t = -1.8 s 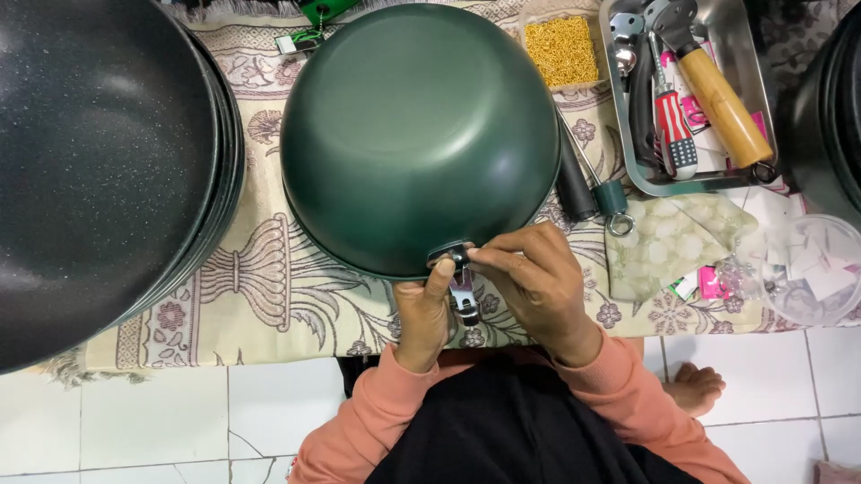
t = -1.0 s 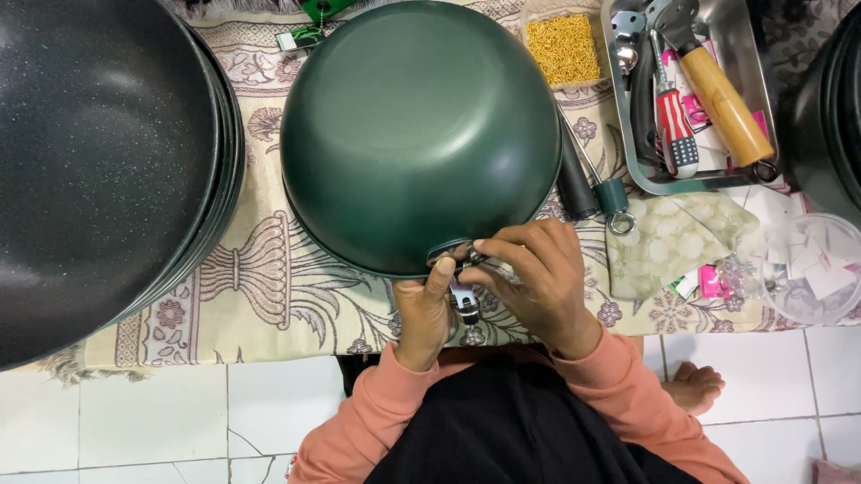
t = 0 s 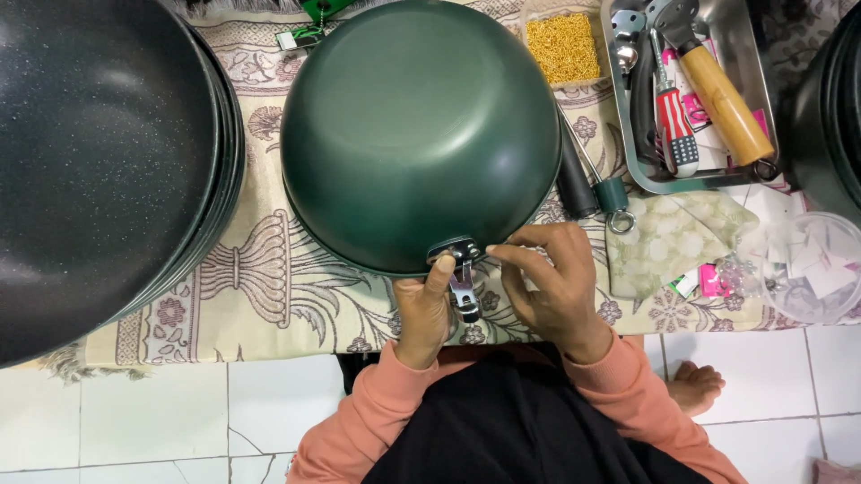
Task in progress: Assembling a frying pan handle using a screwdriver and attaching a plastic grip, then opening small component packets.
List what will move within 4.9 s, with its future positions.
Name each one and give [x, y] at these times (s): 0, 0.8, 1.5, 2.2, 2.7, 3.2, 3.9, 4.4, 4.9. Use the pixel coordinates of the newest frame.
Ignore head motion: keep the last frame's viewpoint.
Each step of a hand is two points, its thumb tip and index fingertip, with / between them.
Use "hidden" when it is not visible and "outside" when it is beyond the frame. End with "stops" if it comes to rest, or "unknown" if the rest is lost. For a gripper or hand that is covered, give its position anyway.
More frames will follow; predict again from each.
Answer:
left hand: [458, 260]/[446, 241] [454, 261]/[442, 243] [454, 261]/[442, 239] [452, 261]/[444, 242] [457, 257]/[445, 235] [430, 263]/[432, 229] [431, 264]/[427, 231] [415, 258]/[404, 221] [419, 256]/[409, 225]
right hand: [506, 246]/[489, 247] [489, 254]/[480, 250] [480, 249]/[480, 251] [475, 247]/[474, 249] [475, 247]/[472, 250] [475, 246]/[463, 244] [522, 236]/[516, 222] [564, 236]/[568, 229] [548, 233]/[560, 232]

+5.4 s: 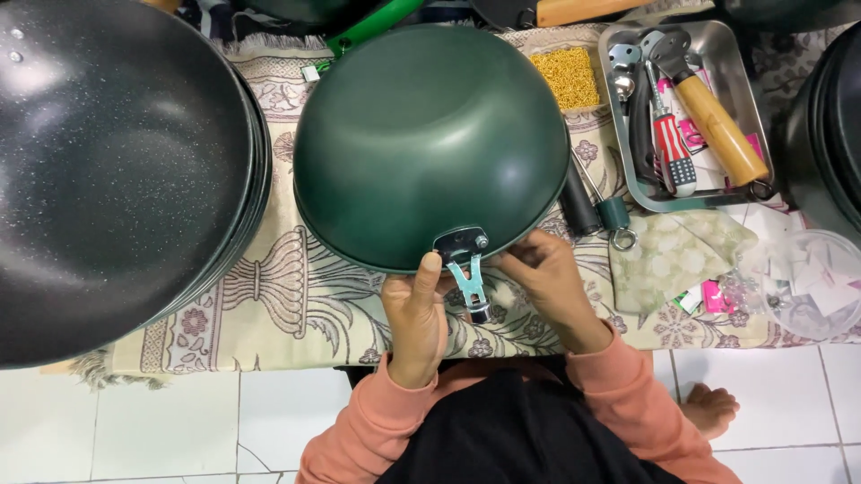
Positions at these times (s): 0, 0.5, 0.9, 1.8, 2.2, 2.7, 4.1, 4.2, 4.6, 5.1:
metal handle bracket: [468, 274] [468, 275] [464, 277] [468, 276] [470, 277] [471, 284] [482, 312] stops
left hand: [430, 260]/[424, 233] [430, 261]/[421, 234] [427, 260]/[418, 235] [431, 261]/[419, 235] [431, 263]/[416, 239] [437, 270]/[420, 246] [446, 281]/[424, 252] [444, 280]/[426, 252] stops
right hand: [488, 260]/[494, 245] [459, 231]/[460, 197] [454, 229]/[453, 195] [453, 239]/[449, 200] [471, 260]/[467, 220] [503, 274]/[491, 258] [457, 275]/[454, 270] [452, 267]/[446, 267] [444, 265]/[442, 264] [438, 269]/[447, 268]

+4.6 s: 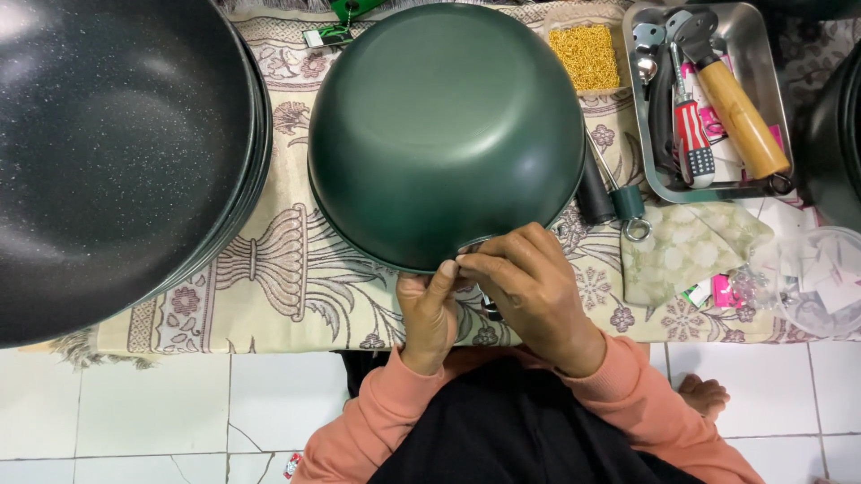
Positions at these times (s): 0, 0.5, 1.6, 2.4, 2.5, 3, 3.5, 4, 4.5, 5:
metal handle bracket: [490, 304] [489, 304] [489, 300] [483, 287] [484, 291] [483, 287] [484, 292] [483, 285] [486, 291] [486, 294]
right hand: [460, 255]/[458, 255] [453, 259]/[462, 259] [466, 273]/[476, 260] [489, 260]/[467, 256] [485, 264]/[461, 262] [491, 257]/[475, 260] [486, 257]/[462, 262] [491, 255]/[476, 257] [485, 259]/[463, 260] [469, 257]/[465, 260]

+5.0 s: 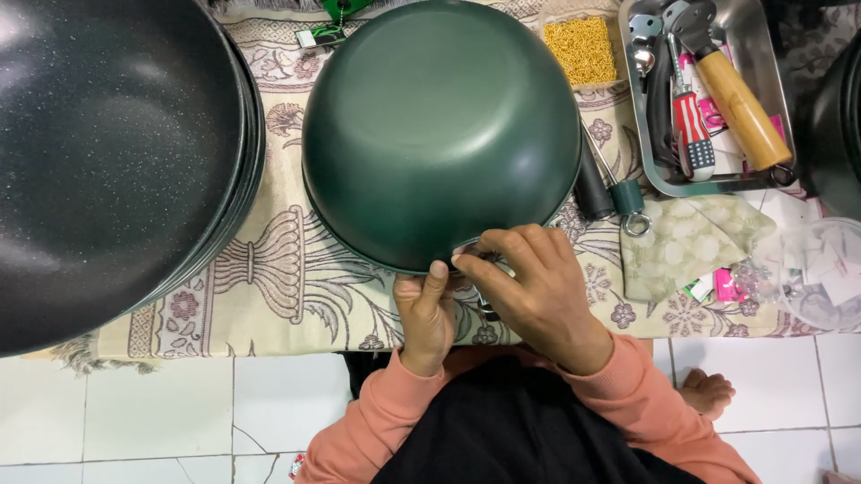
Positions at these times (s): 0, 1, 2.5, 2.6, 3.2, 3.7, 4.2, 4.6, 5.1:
metal handle bracket: [483, 293] [479, 281] [458, 267] [459, 267] [465, 277] [468, 286] stops
small silver nut: hidden [492, 252] [474, 233] [475, 233] [482, 246] [479, 258] [481, 257] [483, 255] hidden
small silver nut: hidden [452, 263] [430, 244] [431, 243] [440, 256] [443, 269] stops
left hand: [441, 267]/[428, 236] [430, 263]/[424, 232] [404, 253]/[404, 221] [403, 253]/[403, 221] [417, 264]/[417, 233] [422, 275]/[426, 249] [420, 269]/[425, 237] [422, 270]/[427, 242] [428, 271]/[429, 240]
right hand: [463, 258]/[459, 261] [585, 214]/[583, 211] [474, 247]/[467, 215] [474, 249]/[467, 215] [478, 265]/[468, 235] [569, 231]/[565, 223] [547, 240]/[550, 236] [529, 252]/[525, 245] [472, 254]/[469, 257]

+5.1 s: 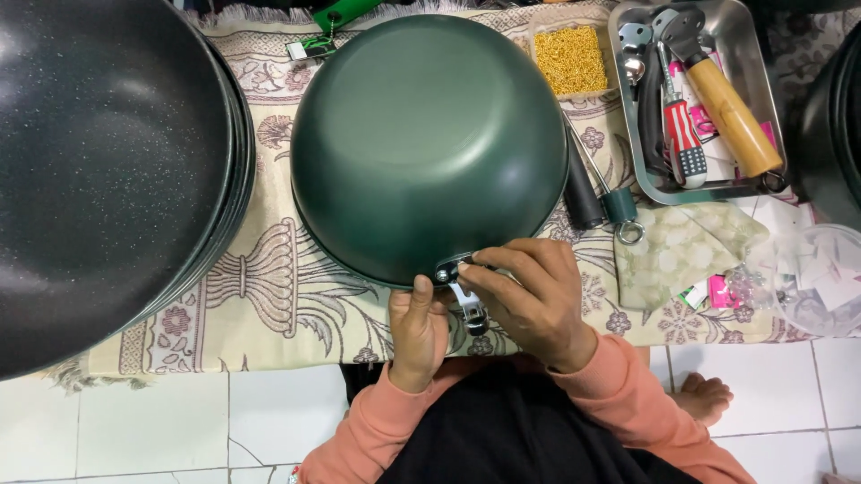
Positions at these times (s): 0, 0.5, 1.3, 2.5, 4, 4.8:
right hand: [465, 266]/[462, 269] [461, 264]/[455, 262] [456, 264]/[459, 263] [456, 298]/[460, 263] [461, 291]/[467, 263] [460, 263]/[463, 265]

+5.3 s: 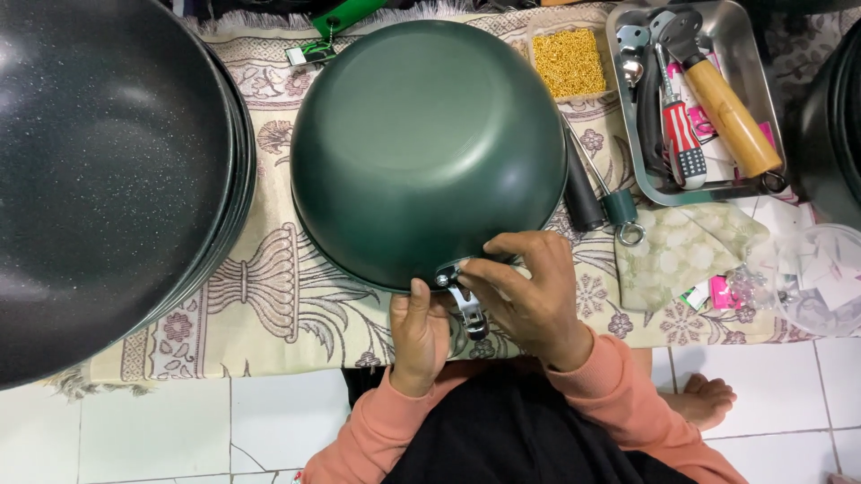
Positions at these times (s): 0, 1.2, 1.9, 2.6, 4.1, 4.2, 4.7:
green wok with black speckled interior: [428, 155] [391, 176] [446, 303] [494, 250] [509, 226] [509, 228] [516, 227]
metal handle bracket: [465, 297] [462, 407] [387, 366] [318, 328] [301, 250] [302, 251] [307, 255]
American flag pattern screwdriver: [678, 126] [678, 126] [678, 126] [678, 126] [501, 204] [478, 209] [454, 220]
left hand: [413, 281]/[418, 249] [466, 383]/[464, 377] [369, 427]/[377, 409] [390, 352]/[412, 332] [333, 255]/[331, 231] [331, 247]/[326, 219] [338, 250]/[324, 223]
right hand: [465, 267]/[463, 264] [653, 278]/[599, 207] [647, 314]/[603, 246] [736, 244]/[746, 198] [543, 240]/[529, 195] [513, 243]/[496, 201] [488, 247]/[463, 211]

